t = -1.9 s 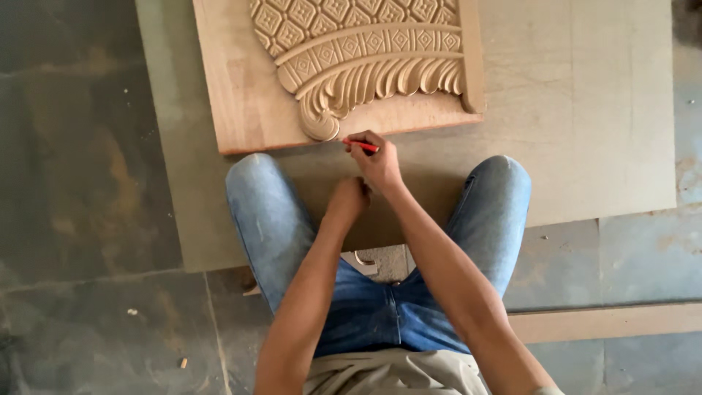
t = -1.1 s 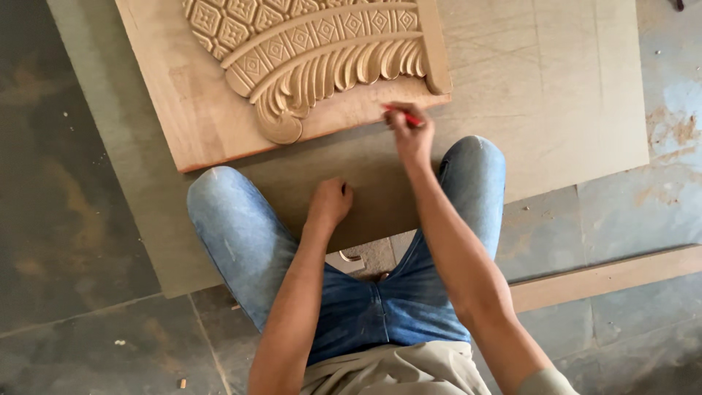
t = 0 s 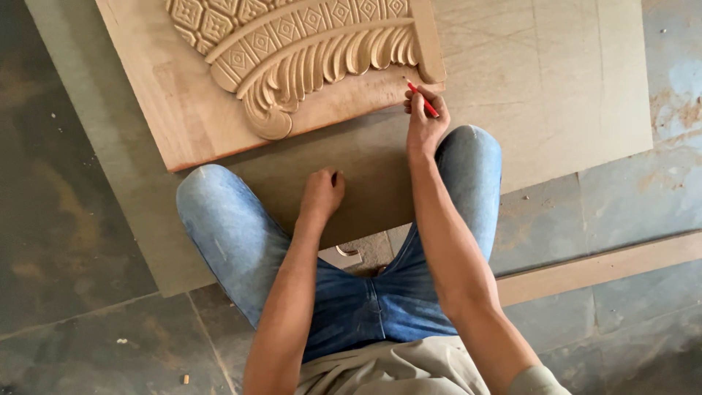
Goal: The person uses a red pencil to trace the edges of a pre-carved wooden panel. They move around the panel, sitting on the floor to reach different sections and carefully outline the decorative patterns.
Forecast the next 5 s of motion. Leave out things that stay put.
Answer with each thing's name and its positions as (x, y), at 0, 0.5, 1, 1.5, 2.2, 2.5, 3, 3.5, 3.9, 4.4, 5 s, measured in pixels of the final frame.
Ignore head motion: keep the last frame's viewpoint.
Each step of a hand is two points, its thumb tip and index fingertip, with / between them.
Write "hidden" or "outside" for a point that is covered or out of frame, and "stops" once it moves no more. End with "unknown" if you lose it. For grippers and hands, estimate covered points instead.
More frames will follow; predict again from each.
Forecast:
red pencil: (421, 98) (439, 107) (439, 105) (432, 99) (439, 105) (433, 108) (365, 134) (368, 109) (428, 101) (422, 99) (431, 104)
right hand: (419, 94)/(418, 89) (437, 100)/(436, 97) (436, 99)/(435, 95) (429, 95)/(428, 92) (437, 99)/(436, 95) (429, 105)/(430, 99) (360, 133)/(356, 128) (363, 105)/(359, 101) (426, 96)/(425, 90) (421, 96)/(420, 91) (429, 99)/(429, 94)

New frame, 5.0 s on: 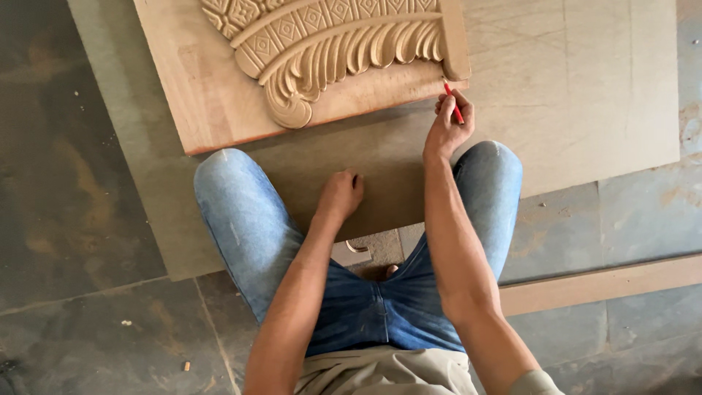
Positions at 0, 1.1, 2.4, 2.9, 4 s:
red pencil: (453, 102) (460, 105) (343, 124) (370, 107) (457, 104)
right hand: (452, 97)/(452, 91) (459, 100)/(458, 94) (340, 125)/(335, 120) (365, 106)/(361, 101) (455, 99)/(455, 94)

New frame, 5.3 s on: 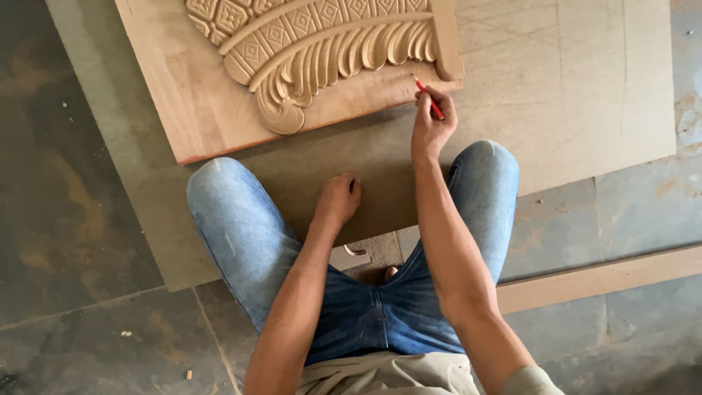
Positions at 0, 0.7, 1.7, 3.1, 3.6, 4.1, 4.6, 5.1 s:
red pencil: (428, 98) (451, 106) (457, 108) (419, 126) (383, 179) (386, 165) stops
right hand: (426, 94)/(425, 90) (449, 103)/(450, 97) (457, 103)/(456, 100) (415, 124)/(414, 117) (377, 178)/(370, 167) (375, 160)/(374, 157) (377, 160)/(370, 154) (377, 159)/(369, 154)

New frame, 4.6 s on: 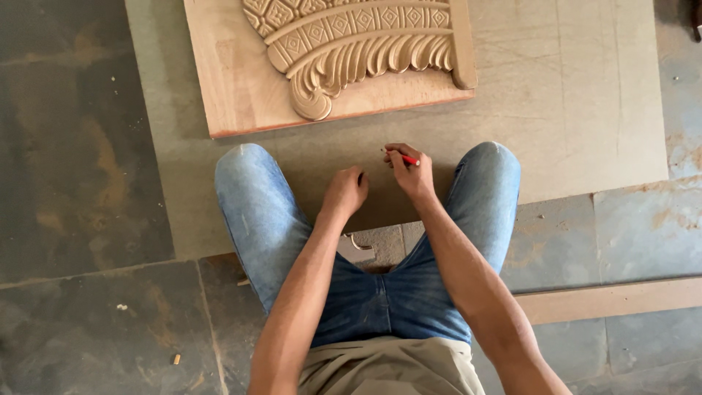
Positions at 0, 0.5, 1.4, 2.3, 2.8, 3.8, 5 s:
red pencil: (403, 157) (403, 157) (397, 159) (402, 155) (364, 130) (385, 168) (393, 161)
left hand: (366, 173)/(360, 178) (367, 172)/(362, 177) (362, 172)/(360, 159) (362, 163)/(360, 160) (361, 164)/(360, 163) (365, 165)/(362, 164) (319, 116)/(319, 108)
right hand: (394, 150)/(387, 146) (394, 150)/(387, 146) (388, 154)/(380, 151) (388, 151)/(383, 151) (359, 130)/(351, 120) (380, 168)/(373, 158) (385, 158)/(380, 152)

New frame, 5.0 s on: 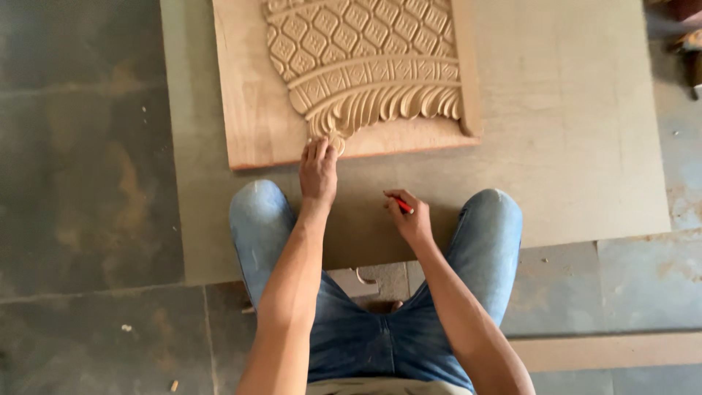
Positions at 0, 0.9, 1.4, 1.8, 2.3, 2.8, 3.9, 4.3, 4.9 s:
red pencil: (400, 203) (413, 197) (405, 210) (405, 251) (418, 297) outside hidden hidden hidden
left hand: (333, 157)/(332, 149) (350, 194)/(345, 177) (353, 199)/(340, 178) (372, 221)/(369, 213) (376, 266)/(368, 252) outside/(324, 371) unknown
right hand: (393, 200)/(388, 193) (405, 193)/(405, 181) (400, 203)/(404, 188) (397, 237)/(394, 226) (406, 299)/(401, 284) outside unknown

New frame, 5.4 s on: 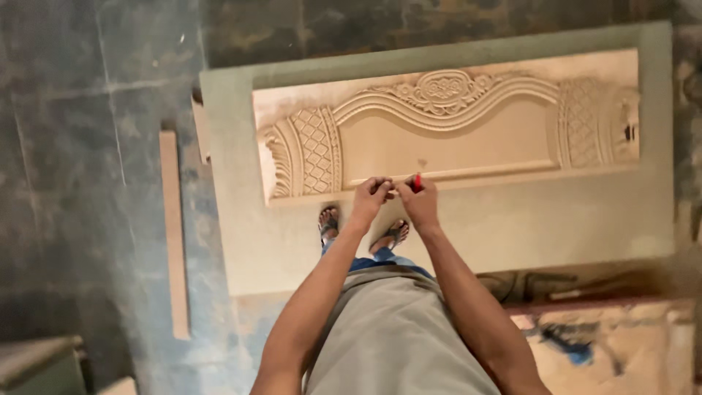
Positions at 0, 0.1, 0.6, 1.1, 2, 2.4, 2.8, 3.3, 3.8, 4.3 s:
red pencil: (417, 182) (408, 184) (391, 185) (386, 191) (390, 206) (398, 218) (386, 217) (454, 206) (402, 204) (429, 197)
left hand: (388, 184)/(391, 182) (383, 188)/(387, 185) (371, 182)/(376, 181) (370, 178)/(375, 182) (378, 191)/(383, 198) (376, 193)/(379, 197) (387, 190)/(407, 193) (407, 196)/(421, 195) (385, 179)/(407, 185) (414, 187)/(418, 202)
right hand: (401, 184)/(401, 191) (393, 189)/(391, 189) (382, 194)/(369, 178) (378, 198)/(369, 174) (384, 204)/(375, 188) (407, 206)/(392, 200) (382, 206)/(387, 186) (452, 196)/(456, 188) (396, 191)/(400, 177) (428, 183)/(429, 174)

